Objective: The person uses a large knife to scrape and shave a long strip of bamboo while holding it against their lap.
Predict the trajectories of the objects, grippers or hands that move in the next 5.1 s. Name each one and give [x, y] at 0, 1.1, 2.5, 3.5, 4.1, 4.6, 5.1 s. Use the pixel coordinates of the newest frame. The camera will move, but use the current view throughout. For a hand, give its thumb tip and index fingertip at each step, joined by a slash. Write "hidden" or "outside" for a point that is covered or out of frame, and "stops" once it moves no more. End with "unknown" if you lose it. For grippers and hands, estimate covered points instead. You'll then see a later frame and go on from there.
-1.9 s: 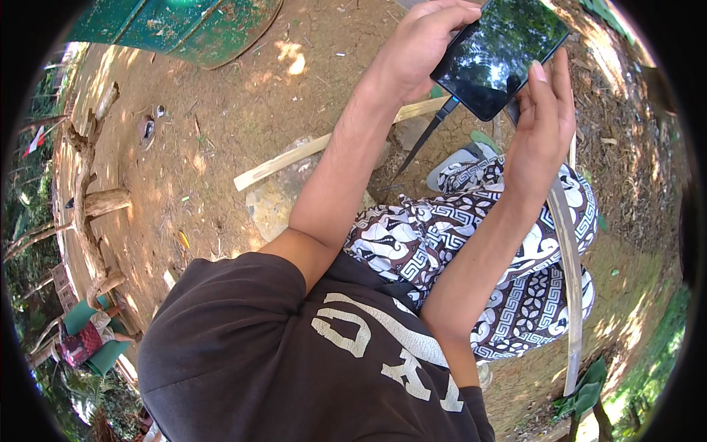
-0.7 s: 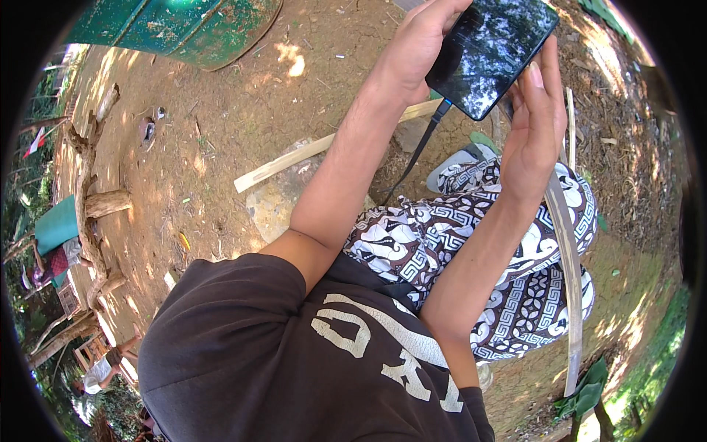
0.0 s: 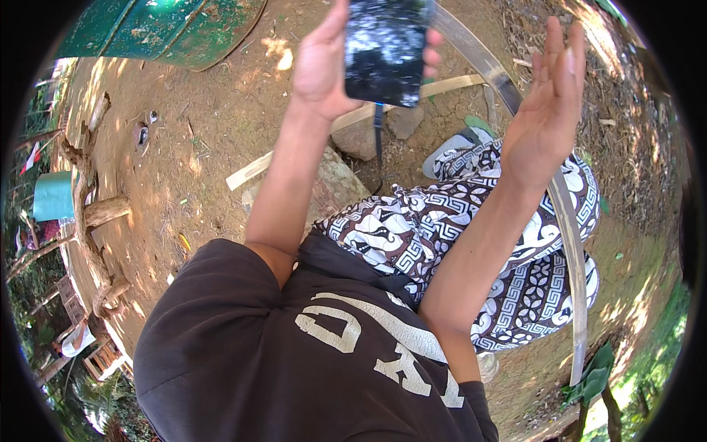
black smartphone: [386, 46] [410, 189] hidden hidden hidden hidden hidden
long wide bamboo strip: [556, 190] [556, 190] [556, 190] [525, 206] [516, 200] [509, 204] [522, 199]
machete with wooden handle: hidden hidden hidden [507, 251] [553, 252] [629, 252] [562, 160]
left hand: outside/[416, 1] [415, 193]/[420, 187] [422, 172]/[413, 166] [559, 277]/[564, 252] [585, 271]/[584, 250] [588, 253]/[585, 248] [566, 235]/[556, 237]
right hand: [574, 64]/[570, 27] [640, 303]/[651, 273] [556, 413]/[569, 398] [468, 255]/[475, 263] [502, 283]/[499, 289] [592, 309]/[592, 320] [565, 247]/[575, 253]

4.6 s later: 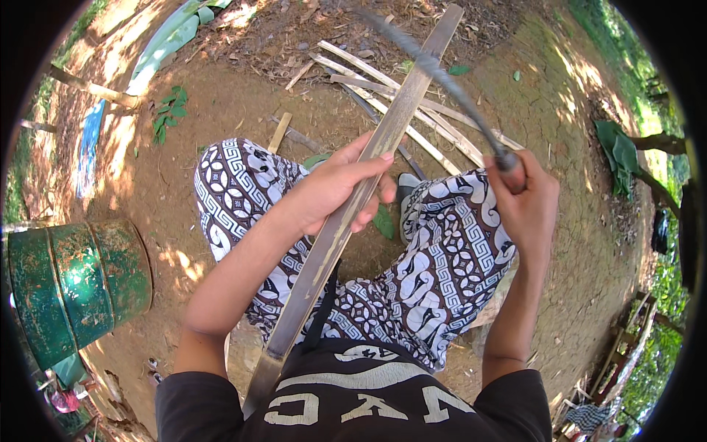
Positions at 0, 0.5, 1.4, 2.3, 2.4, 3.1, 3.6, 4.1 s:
long wide bamboo strip: [356, 197] [356, 177] [355, 181] [350, 182] [353, 180] [356, 185] stops
machete with wooden handle: [447, 83] [311, 141] [329, 139] [343, 139] [348, 136] [370, 100] [379, 100] [326, 159]
left hand: [394, 159]/[405, 151] [372, 175]/[375, 184] [373, 174]/[380, 178] [367, 179]/[375, 187] [367, 180]/[374, 188] [368, 185]/[379, 193] stops
right hand: [489, 164]/[507, 166] [399, 173]/[411, 163] [414, 158]/[423, 153] [425, 157]/[429, 153] [438, 146]/[442, 144] [439, 151]/[445, 152] [443, 151]/[449, 152] [419, 165]/[424, 159]

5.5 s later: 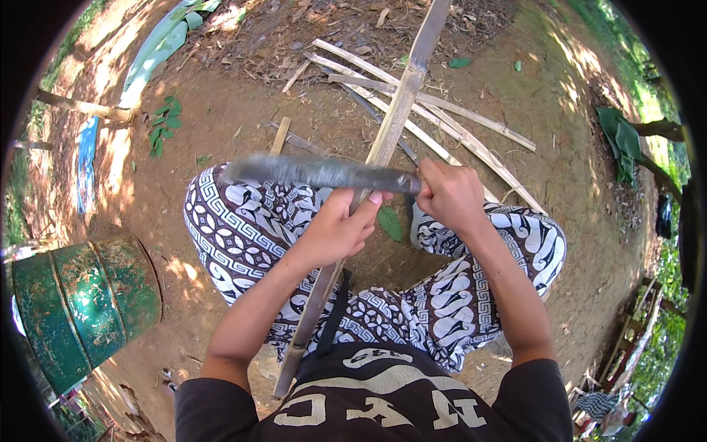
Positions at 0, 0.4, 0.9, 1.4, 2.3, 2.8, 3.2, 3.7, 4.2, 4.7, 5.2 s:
machete with wooden handle: [334, 175] [382, 90] [348, 146] [326, 176] [329, 179] [329, 168] [326, 178] [329, 176] [335, 170] [337, 164] [327, 191]
right hand: [429, 175]/[435, 171] [452, 144]/[456, 144] [438, 157]/[445, 153] [419, 185]/[427, 180] [421, 175]/[428, 171] [421, 178]/[430, 174] [416, 178]/[425, 174] [428, 167]/[435, 166] [430, 170]/[435, 165] [427, 169]/[434, 161] [422, 176]/[428, 173]

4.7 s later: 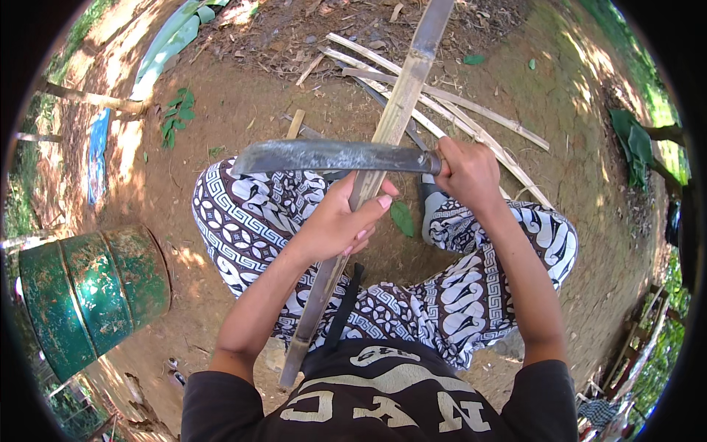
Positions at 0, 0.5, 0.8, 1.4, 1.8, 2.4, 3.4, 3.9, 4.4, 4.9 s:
machete with wooden handle: [348, 156] [338, 183] [354, 135] [347, 157] [439, 43] [395, 73] [403, 71] [396, 80] [448, 53] [356, 130]
left hand: [389, 198]/[392, 194] [388, 198]/[391, 194] [384, 198]/[386, 192] [380, 193]/[386, 188] [383, 209]/[386, 203] [386, 213]/[388, 206] [388, 218]/[389, 211] [391, 216]/[389, 209] [393, 218]/[394, 214] [391, 198]/[394, 203]
right hand: [439, 163]/[446, 155] [434, 170]/[440, 167] [454, 142]/[459, 138] [440, 160]/[447, 156] [483, 113]/[488, 120] [469, 129]/[474, 130] [467, 130]/[474, 129] [464, 139]/[466, 139] [491, 122]/[498, 126] [446, 167]/[453, 159]

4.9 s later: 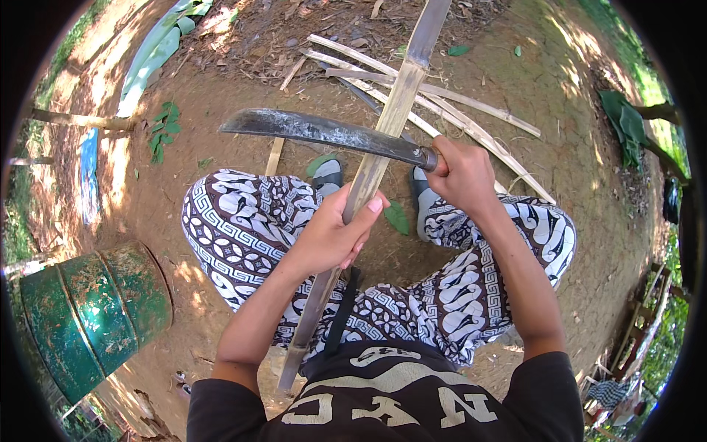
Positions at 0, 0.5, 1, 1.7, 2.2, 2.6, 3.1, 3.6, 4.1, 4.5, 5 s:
long wide bamboo strip: [362, 190] [359, 190] [354, 187] [359, 188] [356, 187] [357, 190] [364, 197] [353, 189] [366, 183] [397, 185] [383, 207]
machete with wooden handle: [340, 134] [351, 123] [345, 128] [358, 106] [364, 90] [357, 109] [431, 43] [428, 39] [403, 47] [486, 45] [443, 62]
left hand: [380, 201]/[384, 205] [376, 201]/[380, 201] [372, 199]/[378, 202] [374, 198]/[381, 202] [371, 200]/[379, 205] [374, 196]/[380, 199] [374, 208]/[381, 209] [371, 194]/[381, 196] [366, 193]/[383, 210] [374, 242]/[378, 254] [356, 187]/[402, 220]
right hand: [435, 165]/[442, 156] [443, 141]/[448, 135] [442, 145]/[447, 139] [451, 136]/[456, 130] [454, 134]/[458, 129] [447, 131]/[453, 126] [473, 113]/[474, 113] [470, 115]/[479, 123] [458, 117]/[472, 126] [451, 114]/[456, 135] [409, 152]/[426, 171]

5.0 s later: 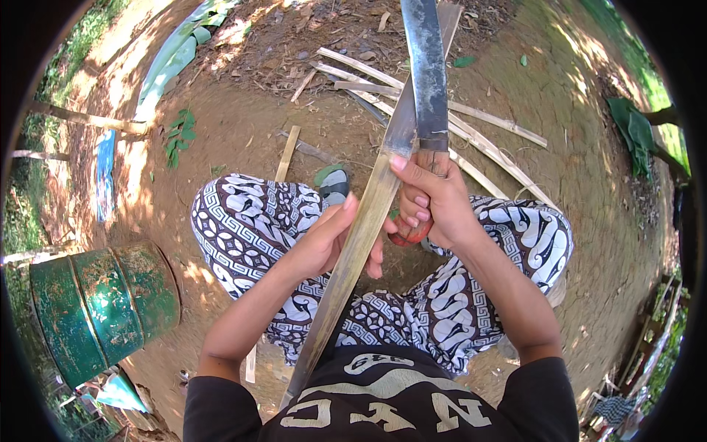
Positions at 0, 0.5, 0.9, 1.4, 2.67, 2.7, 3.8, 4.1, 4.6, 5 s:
long wide bamboo strip: [372, 210] [349, 201] [353, 194] [353, 197] [344, 195] [338, 199] [354, 197] [352, 200] [328, 195] [348, 195]
machete with wooden handle: [428, 72] [326, 168] [327, 155] [336, 146] [437, 48] [486, 49] [322, 155] [325, 157] [469, 47] [322, 144]
left hand: [347, 191]/[393, 224] [369, 187]/[377, 212] [371, 178]/[377, 199] [373, 193]/[377, 211] [350, 193]/[367, 216] [345, 193]/[362, 216] [365, 196]/[375, 213] [366, 194]/[374, 213] [343, 180]/[359, 201] [361, 187]/[374, 208]
right hand: [397, 158]/[414, 177] [415, 187]/[426, 184] [419, 168]/[426, 161] [420, 169]/[427, 169] [476, 124]/[485, 129] [494, 114]/[502, 122] [420, 171]/[424, 166] [420, 169]/[420, 158] [472, 112]/[477, 118] [415, 165]/[421, 164]

